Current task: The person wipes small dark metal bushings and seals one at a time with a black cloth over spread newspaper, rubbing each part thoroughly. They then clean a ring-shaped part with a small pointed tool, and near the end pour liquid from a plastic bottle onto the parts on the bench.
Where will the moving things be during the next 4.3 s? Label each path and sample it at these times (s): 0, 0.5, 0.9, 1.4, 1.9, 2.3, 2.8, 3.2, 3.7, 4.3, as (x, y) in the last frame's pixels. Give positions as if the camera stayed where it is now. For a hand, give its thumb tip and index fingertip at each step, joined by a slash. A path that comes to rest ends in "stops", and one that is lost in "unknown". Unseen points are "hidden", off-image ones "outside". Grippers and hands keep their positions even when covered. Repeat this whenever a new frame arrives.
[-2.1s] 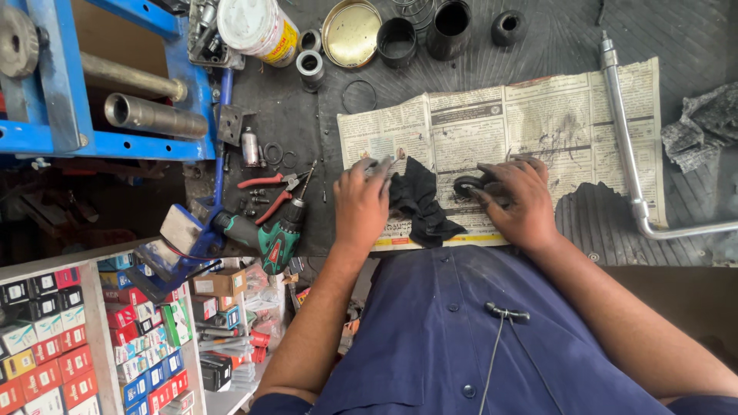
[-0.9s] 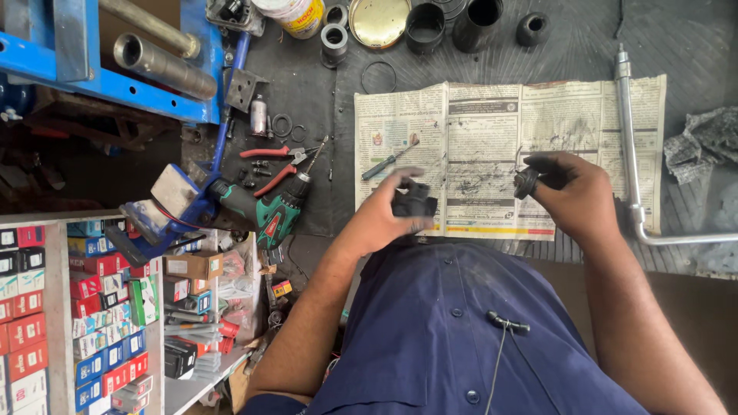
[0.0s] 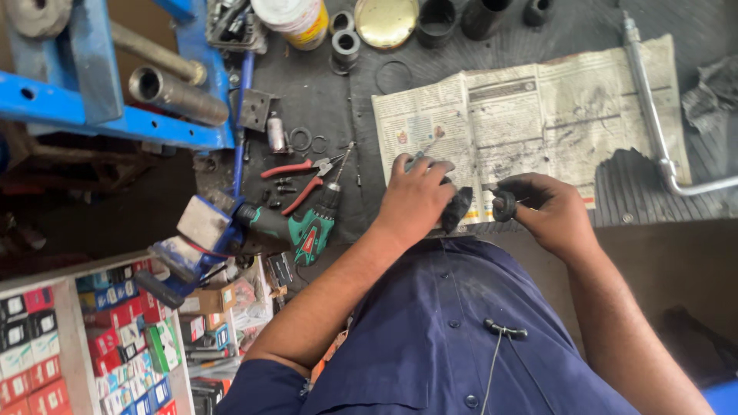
black cloth: (454, 206) (452, 182) (433, 171) (503, 180) (494, 177) (527, 178) (512, 184) (514, 183) (511, 176) (508, 185)
black grooved ring seal: (503, 205) (513, 222) (509, 218) (524, 171) (497, 174) (505, 177) (501, 175) (506, 174) (510, 170) (510, 178)
left hand: (444, 200)/(448, 192) (449, 157)/(442, 146) (418, 161)/(417, 151) (505, 184)/(504, 158) (482, 171)/(484, 145) (494, 187)/(491, 163) (503, 181)/(492, 169) (509, 183)/(497, 167) (511, 184)/(499, 166) (503, 186)/(493, 179)
right hand: (502, 203)/(502, 184) (515, 218)/(520, 205) (514, 213)/(523, 203) (530, 170)/(540, 163) (510, 203)/(502, 193) (583, 168)/(556, 167) (527, 190)/(517, 182) (525, 180)/(508, 177) (522, 165)/(512, 174) (533, 189)/(518, 176)

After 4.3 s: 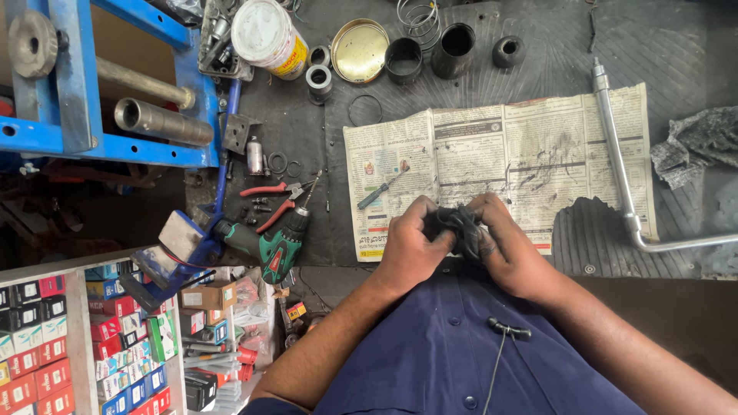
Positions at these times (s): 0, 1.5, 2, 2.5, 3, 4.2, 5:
black cloth: (454, 229) (451, 237) (456, 241) (458, 235) (456, 238) (456, 238) (468, 222)
right hand: (478, 236)/(462, 222) (456, 253)/(455, 226) (465, 252)/(462, 225) (471, 232)/(457, 229) (466, 251)/(465, 223) (462, 253)/(468, 221) (489, 230)/(476, 219)

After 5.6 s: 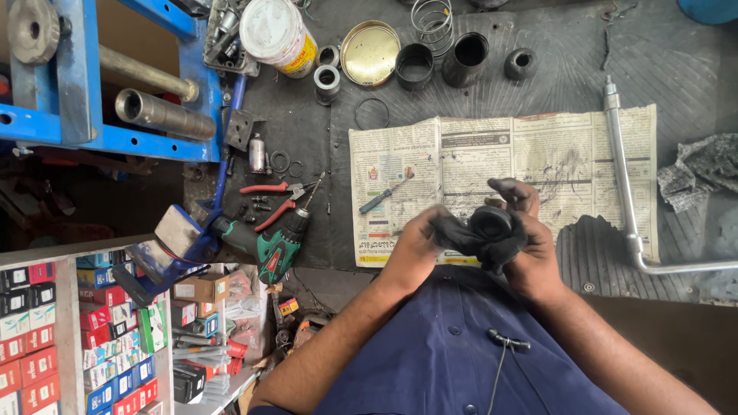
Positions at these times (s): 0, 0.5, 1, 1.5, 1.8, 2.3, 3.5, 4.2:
black cloth: (475, 240) (449, 235) (435, 239) (397, 243) (377, 239) (402, 255) (453, 279) (447, 261)
black grooved ring seal: (491, 224) (487, 230) (446, 239) (404, 246) (397, 258) (409, 253) (461, 274) (470, 271)
left hand: (450, 237)/(462, 232) (424, 225)/(442, 217) (429, 240)/(440, 222) (403, 223)/(397, 219) (360, 211)/(382, 213) (399, 252)/(406, 232) (436, 264)/(441, 257) (419, 255)/(424, 243)
right hand: (483, 245)/(480, 224) (483, 265)/(475, 231) (467, 251)/(456, 246) (404, 270)/(399, 253) (403, 275)/(400, 264) (407, 272)/(409, 257) (461, 292)/(458, 280) (470, 285)/(467, 280)

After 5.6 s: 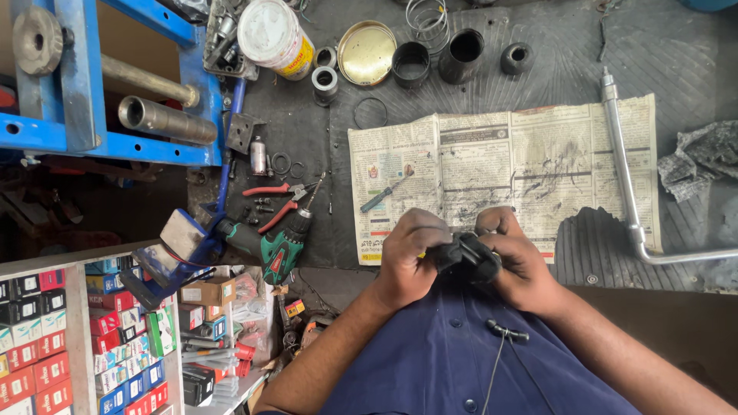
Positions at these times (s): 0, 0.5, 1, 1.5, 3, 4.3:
black cloth: (461, 257) (464, 261) (476, 251) (470, 257) (468, 237) (469, 234)
black grooved ring seal: (476, 254) (471, 268) (481, 250) (476, 254) (483, 244) (483, 243)
left hand: (463, 251)/(452, 240) (446, 241)/(448, 233) (465, 267)/(464, 247) (459, 253)/(453, 252) (464, 246)/(453, 234) (465, 248)/(462, 228)
right hand: (477, 263)/(468, 255) (479, 276)/(475, 270) (477, 262)/(471, 255) (474, 268)/(467, 262) (493, 265)/(480, 248) (501, 275)/(476, 241)

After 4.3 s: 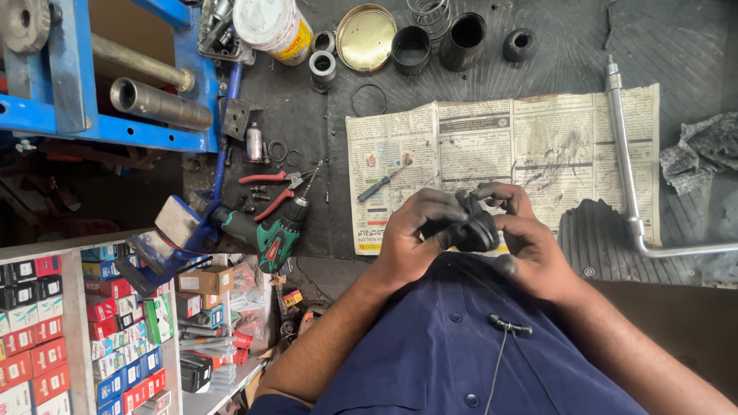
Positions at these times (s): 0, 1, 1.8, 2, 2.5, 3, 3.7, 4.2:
black cloth: (466, 224) (474, 235) (471, 226) (465, 227) (474, 213) (429, 197) (336, 212) (350, 246)
black grooved ring seal: (480, 233) (483, 237) (481, 232) (476, 247) (461, 230) (447, 220) (398, 234) (388, 276)
left hand: (462, 237)/(459, 217) (479, 252)/(469, 233) (452, 230)/(463, 219) (453, 216)/(461, 217) (455, 227)/(451, 208) (436, 215)/(424, 201) (326, 203)/(338, 194) (352, 284)/(353, 305)
right hand: (498, 264)/(474, 231) (485, 252)/(480, 240) (495, 252)/(479, 244) (497, 260)/(475, 250) (477, 247)/(483, 214) (514, 207)/(534, 183) (408, 256)/(415, 237) (381, 303)/(392, 273)

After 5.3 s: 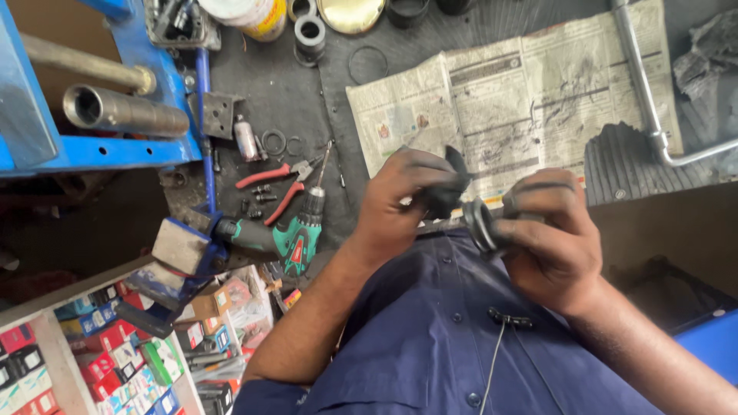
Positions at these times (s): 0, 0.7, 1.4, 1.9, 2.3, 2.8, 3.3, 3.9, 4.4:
black cloth: (442, 191) (459, 191) (456, 210) (428, 190) (473, 206) (436, 188) (457, 197) (453, 204) (451, 212)
black grooved ring seal: (481, 228) (473, 192) (465, 213) (485, 220) (482, 203) (469, 212) (473, 192) (467, 187) (462, 199)
left hand: (441, 192)/(448, 180) (458, 203)/(460, 162) (461, 206)/(459, 191) (401, 193)/(416, 168) (468, 217)/(468, 194) (414, 173)/(423, 157) (466, 209)/(459, 183) (455, 198)/(455, 192) (453, 193)/(452, 198)
right hand: (499, 231)/(494, 227) (481, 211)/(476, 197) (478, 235)/(480, 231) (491, 223)/(499, 231) (485, 219)/(486, 206) (470, 237)/(474, 219) (479, 217)/(481, 197) (477, 212)/(476, 191) (483, 228)/(476, 212)

